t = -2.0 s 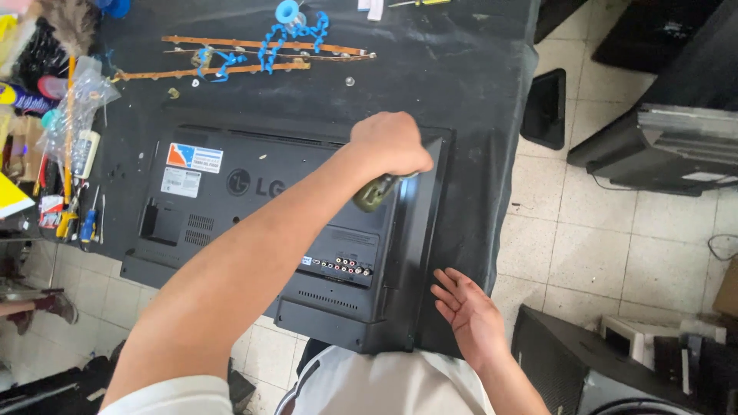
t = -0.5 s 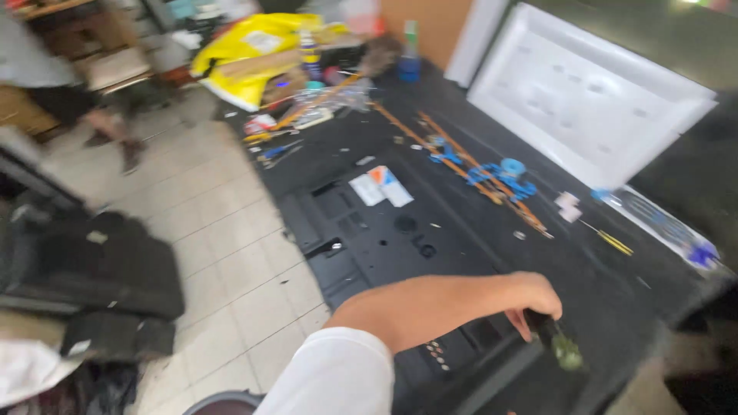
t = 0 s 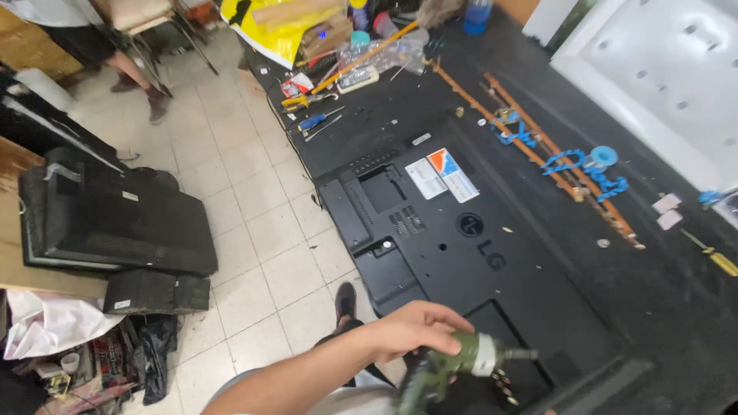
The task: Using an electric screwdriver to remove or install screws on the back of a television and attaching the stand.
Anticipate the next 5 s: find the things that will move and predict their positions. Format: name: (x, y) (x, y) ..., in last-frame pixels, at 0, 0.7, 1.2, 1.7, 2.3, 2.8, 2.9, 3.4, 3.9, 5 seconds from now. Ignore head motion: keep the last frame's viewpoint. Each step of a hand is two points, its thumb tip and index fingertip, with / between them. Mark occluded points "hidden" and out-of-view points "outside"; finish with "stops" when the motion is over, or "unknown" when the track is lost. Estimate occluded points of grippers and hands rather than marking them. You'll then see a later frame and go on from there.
green electric screwdriver: (455, 359) (308, 230) (320, 204) (378, 247) (431, 252) (438, 258) (439, 259) (442, 256) (452, 252) (429, 257)
left hand: (459, 345)/(473, 331) (335, 215)/(347, 224) (317, 181)/(346, 216) (369, 258)/(395, 242) (416, 257)/(426, 249) (424, 259)/(426, 251) (424, 261)/(426, 252) (426, 259)/(428, 251) (434, 252)/(434, 248) (457, 263)/(455, 243)

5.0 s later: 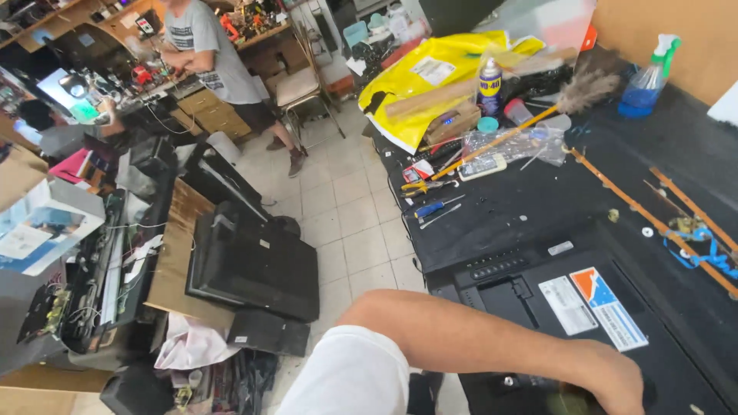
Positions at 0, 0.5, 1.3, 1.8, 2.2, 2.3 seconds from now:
green electric screwdriver: (567, 401) (547, 360) (431, 178) (478, 145) (493, 153) (490, 154)
left hand: outside/(611, 395) (571, 333)/(572, 342) (428, 190)/(437, 171) (471, 159)/(477, 147) (485, 172)/(494, 154) (482, 169)/(490, 155)

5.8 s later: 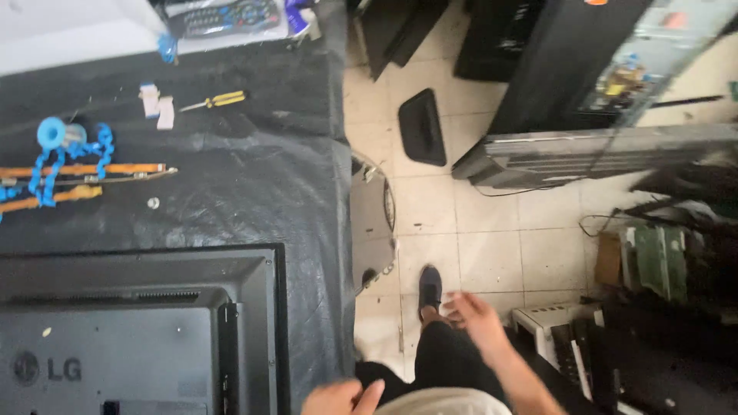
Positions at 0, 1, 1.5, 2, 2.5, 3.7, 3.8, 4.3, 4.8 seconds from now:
black TV stand: (422, 127) (422, 127) (417, 126) (398, 129) (386, 165) outside outside outside outside
right hand: (457, 295)/(446, 298) (418, 137)/(434, 144) (422, 131)/(432, 137) (419, 118)/(441, 129) (420, 179)/(440, 194) outside outside outside outside

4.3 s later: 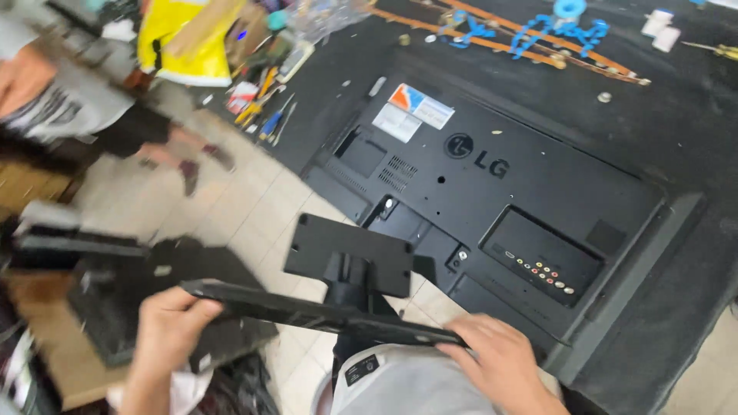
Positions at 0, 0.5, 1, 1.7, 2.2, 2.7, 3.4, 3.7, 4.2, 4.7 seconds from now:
green electric screwdriver: hidden (272, 49) (272, 49) (272, 49) (272, 49) (272, 49) (280, 45) (213, 49) (274, 182) (327, 230)
black TV stand: (340, 305) (391, 290) (393, 284) (392, 285) (348, 234) stops
handful of small black screws: hidden hidden hidden hidden hidden (415, 240) (420, 286) (416, 280) (385, 218) (398, 237)
left hand: (221, 301)/(223, 291) (319, 253)/(313, 252) (328, 242)/(339, 236) (324, 241)/(330, 230) (295, 197)/(335, 214) (287, 126)/(293, 123) (281, 70)/(282, 45) (224, 73)/(235, 69) (274, 215)/(283, 192) (322, 264)/(327, 240)
right hand: (440, 346)/(446, 330) (444, 362)/(459, 352) (446, 347)/(460, 338) (442, 347)/(483, 321) (400, 237)/(375, 228) (423, 226)/(418, 224) (438, 278)/(446, 272) (428, 274)/(422, 274) (397, 197)/(393, 197) (404, 208)/(397, 213)

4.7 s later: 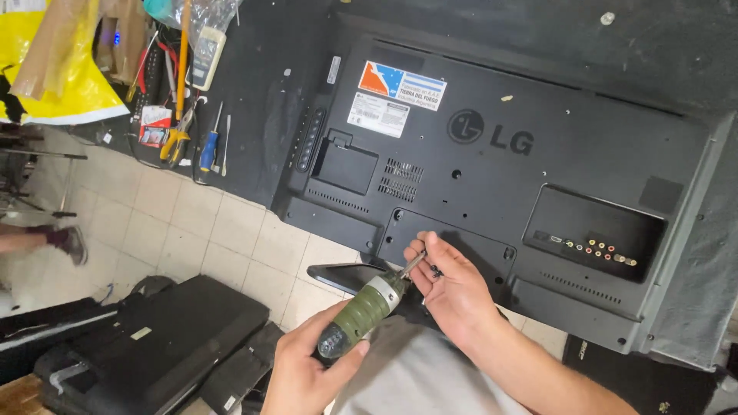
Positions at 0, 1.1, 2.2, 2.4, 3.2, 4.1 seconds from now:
green electric screwdriver: (362, 314) (368, 239) (381, 228) (383, 226) (388, 221) (393, 219)
handful of small black screws: (435, 271) (547, 277) (577, 295) (576, 297) (569, 303) (565, 296)
left hand: (363, 344)/(354, 305) (356, 262)/(344, 257) (370, 248)/(345, 244) (369, 246)/(345, 243) (372, 239)/(351, 237) (377, 237)/(356, 229)
right hand: (431, 234)/(422, 239) (565, 256)/(535, 238) (596, 265)/(581, 258) (594, 265)/(578, 260) (588, 264)/(568, 268) (575, 265)/(560, 259)

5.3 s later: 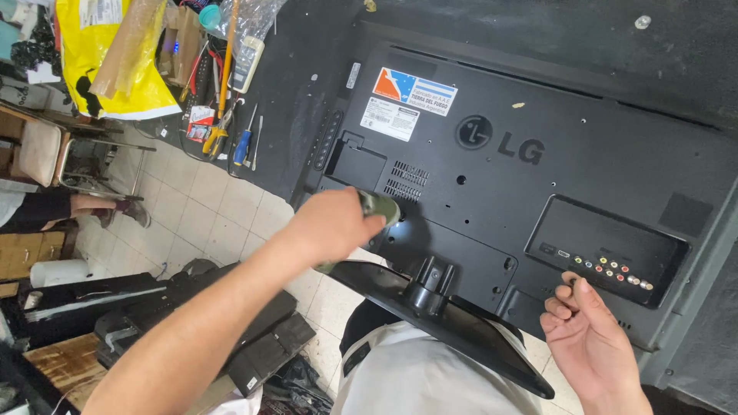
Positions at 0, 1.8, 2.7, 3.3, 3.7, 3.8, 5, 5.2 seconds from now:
green electric screwdriver: (377, 210) (358, 269) (423, 335) (457, 335) (481, 298) (487, 295) (503, 278) (503, 278)
handful of small black screws: hidden hidden hidden (527, 335) (621, 359) (617, 357) (610, 345) (607, 344)
left hand: (383, 217)/(354, 230) (364, 304)/(375, 245) (421, 364)/(424, 312) (435, 360)/(455, 309) (448, 318)/(474, 277) (452, 315)/(475, 277) (476, 294)/(475, 274) (481, 296)/(477, 275)
right hand: (582, 282)/(568, 277) (525, 273)/(519, 251) (506, 290)/(489, 287) (539, 294)/(499, 292) (637, 346)/(624, 319) (625, 350)/(623, 324) (640, 331)/(613, 308) (639, 335)/(607, 300)

